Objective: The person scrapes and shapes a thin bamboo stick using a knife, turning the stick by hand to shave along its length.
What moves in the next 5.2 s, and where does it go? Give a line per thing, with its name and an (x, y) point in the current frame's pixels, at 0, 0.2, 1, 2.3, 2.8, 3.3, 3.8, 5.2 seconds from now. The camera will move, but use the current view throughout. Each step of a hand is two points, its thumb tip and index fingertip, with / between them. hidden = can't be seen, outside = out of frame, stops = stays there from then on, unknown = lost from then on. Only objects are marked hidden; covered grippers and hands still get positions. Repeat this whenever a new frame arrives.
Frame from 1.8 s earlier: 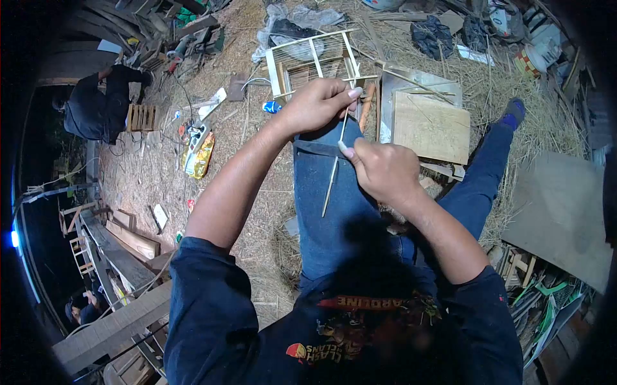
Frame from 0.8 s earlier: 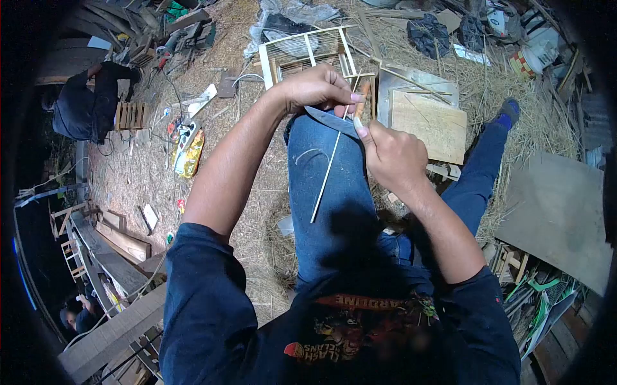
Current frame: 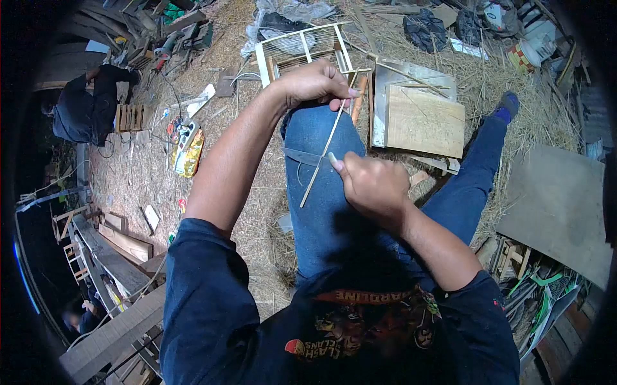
knife with black handle: (330, 164) (337, 146) (324, 215) (341, 154) (334, 194) (342, 129) (338, 128) (333, 127)
left hand: (356, 96)/(346, 105) (358, 96)/(346, 104) (361, 87)/(344, 99) (357, 85)/(347, 98) (358, 83)/(350, 98) (355, 80)/(349, 95) (355, 83)/(346, 98) (350, 85)/(343, 97)
right hand: (341, 166)/(355, 172) (350, 151)/(364, 159) (331, 213)/(349, 222) (349, 158)/(364, 165) (346, 191)/(365, 200) (351, 130)/(366, 137) (347, 132)/(361, 138) (342, 133)/(355, 140)

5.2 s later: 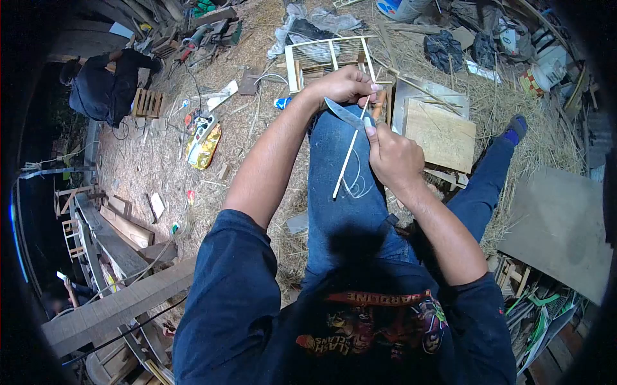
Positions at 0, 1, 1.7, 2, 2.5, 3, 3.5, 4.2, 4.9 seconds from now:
thin bamboo stick: (357, 131) (357, 129) (354, 131) (355, 131) (351, 127) (363, 120) (366, 105) (351, 141) (380, 162)
knife with black handle: (362, 125) (363, 123) (360, 123) (361, 131) (368, 178) (363, 136) (415, 173) (429, 162) (418, 121)
left hand: (380, 90)/(372, 100) (377, 89)/(370, 99) (380, 90)/(370, 99) (382, 91)/(372, 100) (380, 89)/(370, 97) (381, 79)/(369, 94) (351, 58)/(354, 73) (271, 141)/(278, 140) (351, 194)/(346, 192)
right hand: (370, 131)/(381, 139) (369, 126)/(380, 136) (368, 128)/(381, 138) (370, 134)/(383, 144) (370, 180)/(385, 187) (353, 148)/(370, 159) (408, 190)/(408, 189) (414, 143)/(413, 149) (398, 145)/(403, 138)

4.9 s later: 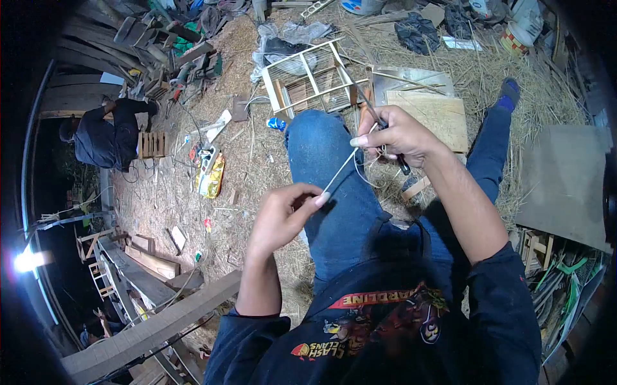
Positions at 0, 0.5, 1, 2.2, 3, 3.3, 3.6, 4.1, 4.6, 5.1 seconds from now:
thin bamboo stick: (345, 164) (351, 156) (319, 173) (326, 162) (328, 163) (329, 166) (329, 163) stops
knife with black handle: (374, 115) (395, 97) (392, 142) (334, 168) (352, 146) (343, 150) (351, 137) (380, 123) (344, 154) (346, 144)
left hand: (322, 200)/(321, 198) (332, 192)/(335, 197) (312, 186)/(329, 194) (319, 172)/(334, 182) (322, 168)/(330, 178) (324, 171)/(332, 181) (322, 169)/(332, 181) (316, 166)/(329, 173) stops
right hand: (358, 143)/(364, 136) (373, 117)/(369, 102) (390, 153)/(398, 149) (345, 176)/(363, 167) (360, 151)/(376, 146) (355, 155)/(372, 148) (357, 143)/(375, 138) (376, 129)/(390, 138) (354, 162)/(370, 156) (357, 148)/(375, 145)

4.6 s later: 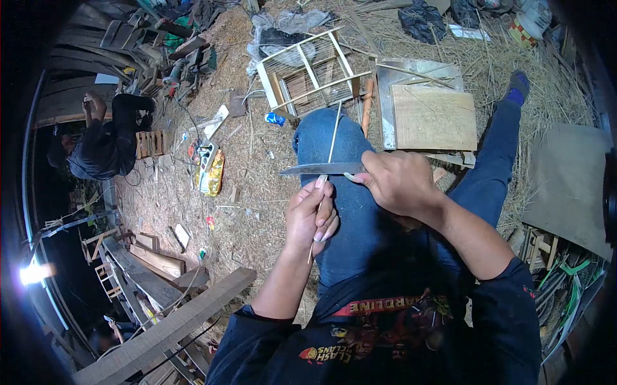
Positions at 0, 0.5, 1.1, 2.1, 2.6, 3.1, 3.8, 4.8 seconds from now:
knife with black handle: (347, 168) (350, 157) (350, 142) (354, 169) (349, 147) (355, 127) (358, 133) (345, 151)
right hand: (359, 178)/(376, 170) (362, 163)/(382, 158) (358, 146)/(378, 143) (361, 168)/(384, 163) (359, 157)/(381, 150) (360, 136)/(380, 133) (370, 136)/(388, 139) (354, 158)/(375, 152)

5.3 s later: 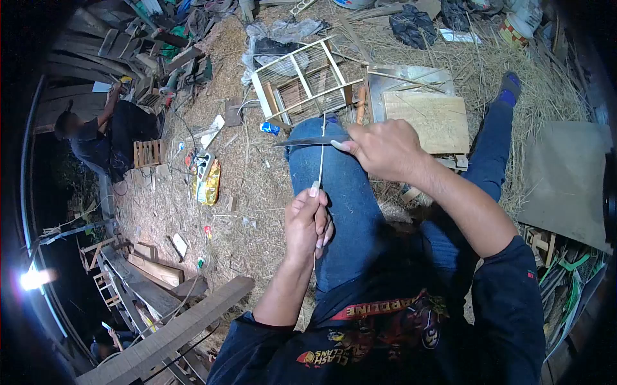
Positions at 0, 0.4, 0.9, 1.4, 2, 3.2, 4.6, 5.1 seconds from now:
thin bamboo stick: (319, 186) (320, 187) (321, 188) (326, 186) (345, 200) (340, 195) (283, 262) (320, 252)
knife with black handle: (337, 141) (339, 143) (343, 123) (353, 94) (360, 99) (350, 121) (411, 237) (435, 192)
left hand: (311, 188)/(324, 201) (313, 189)/(325, 203) (314, 193)/(326, 206) (315, 196)/(330, 209) (348, 188)/(350, 186) (337, 181)/(341, 181) (264, 259)/(271, 257) (268, 274)/(274, 272)
right hand: (343, 143)/(364, 139) (345, 146)/(366, 142) (350, 127)/(373, 128) (343, 119)/(352, 132) (347, 126)/(351, 141) (348, 157)/(350, 156) (373, 266)/(382, 263) (401, 198)/(403, 215)

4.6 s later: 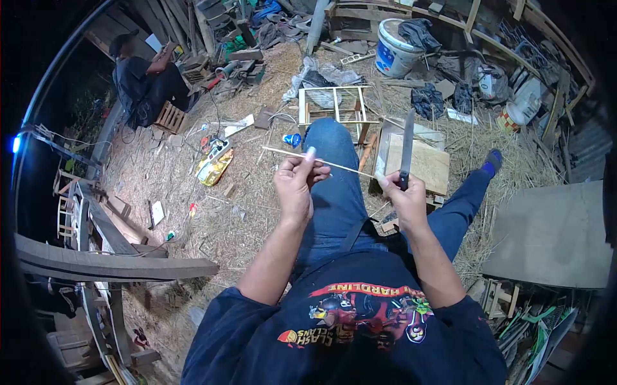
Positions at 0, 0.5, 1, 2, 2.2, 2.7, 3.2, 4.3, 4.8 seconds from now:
thin bamboo stick: (320, 161) (343, 170) (347, 171) (337, 160) (338, 161) (341, 160) (349, 165) (343, 170) (315, 146)
knife with black handle: (406, 159) (420, 143) (421, 136) (341, 184) (343, 181) (341, 187) (350, 179) (360, 146) (363, 176)
left hand: (309, 153)/(310, 159) (294, 182)/(297, 185) (305, 193)/(306, 200) (326, 188)/(330, 192) (324, 188)/(330, 193) (326, 190)/(334, 199) (330, 192)/(336, 197) (326, 194)/(328, 197) (338, 179)/(340, 183)
right hand: (379, 178)/(384, 184) (400, 145)/(400, 159) (397, 138)/(396, 145) (349, 188)/(358, 189) (349, 186)/(359, 188) (350, 191)/(360, 192) (356, 184)/(367, 185) (370, 155)/(376, 159) (348, 191)/(348, 195)

